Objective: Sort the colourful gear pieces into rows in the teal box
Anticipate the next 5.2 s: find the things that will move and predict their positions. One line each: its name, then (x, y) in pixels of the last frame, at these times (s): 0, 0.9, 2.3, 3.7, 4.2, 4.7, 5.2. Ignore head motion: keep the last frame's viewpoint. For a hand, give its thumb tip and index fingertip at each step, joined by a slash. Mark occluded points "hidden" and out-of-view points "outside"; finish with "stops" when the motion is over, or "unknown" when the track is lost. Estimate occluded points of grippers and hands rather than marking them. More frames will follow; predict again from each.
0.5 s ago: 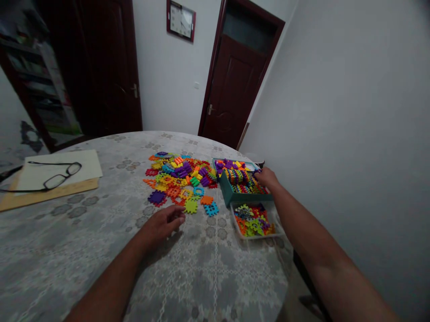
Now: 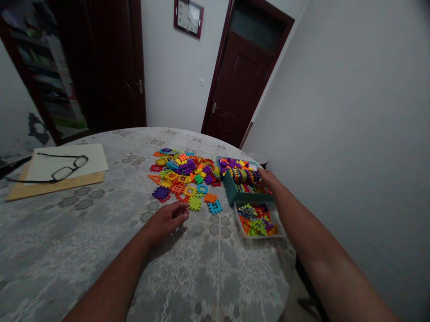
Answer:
blue, orange and green stack of gear pieces: hidden hidden (193, 213) (189, 224) (186, 226) stops
lime green square gear piece: (195, 204) (195, 204) (195, 204) (195, 204) (195, 204) (185, 211) (191, 212)
left hand: (192, 215)/(192, 210) (186, 211)/(188, 211) (190, 214)/(189, 220) (182, 233)/(181, 228) (180, 233)/(185, 224) (176, 232)/(180, 227) (179, 229)/(185, 221)
right hand: (257, 167)/(255, 172) (208, 209)/(208, 198) (199, 210)/(196, 207) (197, 218)/(201, 217) (191, 227)/(191, 225) (192, 220)/(187, 209) (197, 210)/(195, 215)

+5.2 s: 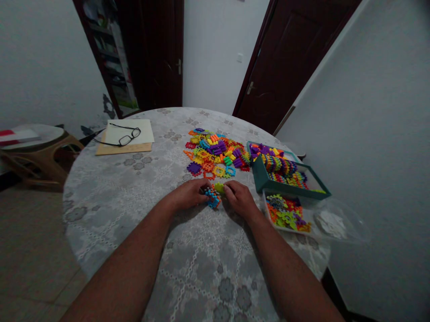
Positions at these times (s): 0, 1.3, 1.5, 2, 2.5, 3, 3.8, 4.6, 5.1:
blue, orange and green stack of gear pieces: (212, 196) (213, 200) (212, 193) (216, 197) (215, 198) (215, 198) (217, 198) (218, 202) (216, 203)
orange gear wheel: hidden (215, 190) (221, 187) (275, 195) (276, 201) stops
left hand: (207, 200)/(212, 194) (210, 205)/(213, 199) (211, 200)/(210, 197) (212, 201)/(209, 198) (211, 201)/(209, 199) (210, 203)/(210, 200) (219, 193)/(219, 189) (221, 198)/(220, 192) (218, 198)/(222, 198)
right hand: (224, 187)/(222, 191) (218, 194)/(214, 193) (225, 189)/(223, 189) (279, 192)/(273, 189) (255, 204)/(249, 198) (221, 207)/(217, 195) (220, 205)/(217, 192) (219, 208)/(215, 195) (222, 211)/(213, 194)

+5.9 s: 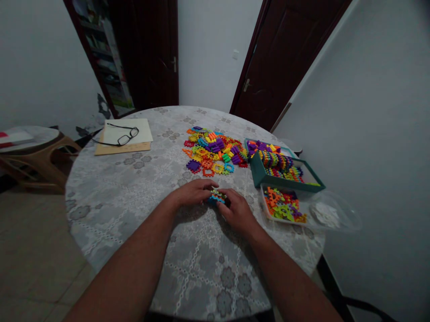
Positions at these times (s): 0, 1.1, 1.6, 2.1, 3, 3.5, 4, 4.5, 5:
blue, orange and green stack of gear pieces: (216, 198) hidden (295, 164) hidden hidden hidden hidden hidden hidden
purple square gear piece: (193, 165) (193, 165) (193, 165) (193, 165) (194, 165) (214, 168) (214, 168) (214, 168) (217, 180)
left hand: (214, 195)/(220, 190) (221, 190)/(218, 188) (221, 192)/(218, 189) (220, 191)/(217, 189) (197, 178)/(195, 167) (208, 176)/(213, 171) (199, 140)/(195, 134) (205, 144)/(204, 142) (206, 159)/(204, 156)

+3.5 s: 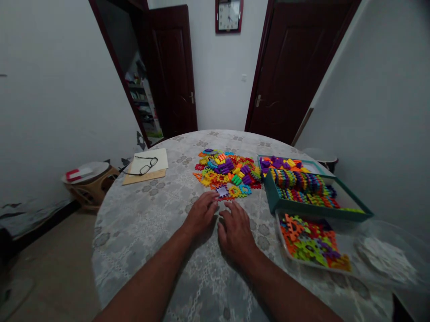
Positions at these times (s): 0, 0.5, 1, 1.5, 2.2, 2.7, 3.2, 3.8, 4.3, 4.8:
purple square gear piece: (222, 191) (222, 191) (222, 191) (226, 204) (231, 194) (231, 200) (222, 211) (212, 197) (218, 202) hidden
dark purple hollow gear piece: hidden hidden hidden (210, 170) (204, 192) stops
left hand: (215, 202)/(220, 196) (208, 163)/(205, 156) (216, 165)/(216, 163) (216, 181)/(215, 177) (213, 199)/(217, 196) (215, 208)/(219, 200) (218, 213)/(219, 212) (208, 200)/(210, 199) (214, 207)/(218, 207) (217, 213)/(220, 211)
right hand: (223, 223)/(218, 215) (217, 226)/(216, 211) (217, 226)/(217, 212) (221, 222)/(220, 205) (235, 210)/(229, 199) (239, 207)/(233, 196) (229, 215)/(224, 203) (233, 210)/(230, 202) (229, 212)/(222, 204) (227, 214)/(225, 206)

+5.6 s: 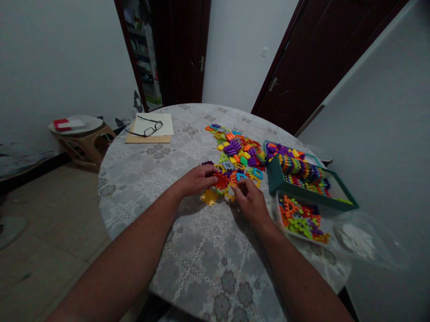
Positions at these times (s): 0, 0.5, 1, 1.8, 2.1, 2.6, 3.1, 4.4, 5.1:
red-fronted stack of gear pieces: (221, 181) (225, 189) (219, 178) (218, 174) (231, 186) (228, 194) (229, 194) (228, 189) (333, 168)
left hand: (219, 181)/(220, 181) (223, 187)/(225, 190) (216, 177)/(216, 178) (220, 174)/(218, 173) (226, 189)/(228, 189) (222, 194)/(227, 194) (220, 192)/(229, 189) (226, 193)/(233, 186) (228, 185)/(228, 181)
right hand: (234, 189)/(235, 189) (234, 188)/(230, 185) (225, 193)/(227, 176) (239, 182)/(235, 180) (239, 184)/(237, 192) (233, 195)/(231, 194) (232, 200)/(226, 192) (228, 195)/(226, 186) (338, 167)/(341, 167)

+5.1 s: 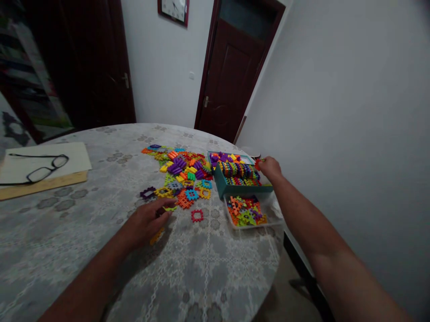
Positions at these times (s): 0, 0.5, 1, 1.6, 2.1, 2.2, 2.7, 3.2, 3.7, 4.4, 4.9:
yellow square gear piece: (157, 236) (157, 236) (157, 236) (142, 242) (163, 230) (163, 228) (176, 207) (181, 207) (179, 208) (153, 222) (144, 223)
dark purple hollow gear piece: (148, 192) (148, 192) (149, 192) hidden hidden hidden (152, 202) (150, 206) (147, 206) hidden hidden
left hand: (175, 211)/(177, 206) (173, 210)/(175, 205) (155, 199)/(158, 195) (154, 209)/(162, 199) (168, 217)/(170, 215) (167, 213)/(168, 213) (148, 200)/(152, 196) (153, 215)/(146, 214) (147, 229)/(156, 221) (168, 211)/(172, 205) (159, 214)/(165, 208)
right hand: (260, 163)/(262, 162) (251, 163)/(254, 167) (254, 154)/(255, 161) (156, 254)/(152, 232) (180, 231)/(177, 228) (181, 230)/(177, 226) (195, 206)/(192, 204) (189, 211)/(190, 205) (192, 211)/(188, 206) (172, 226)/(168, 213) (183, 213)/(178, 212)

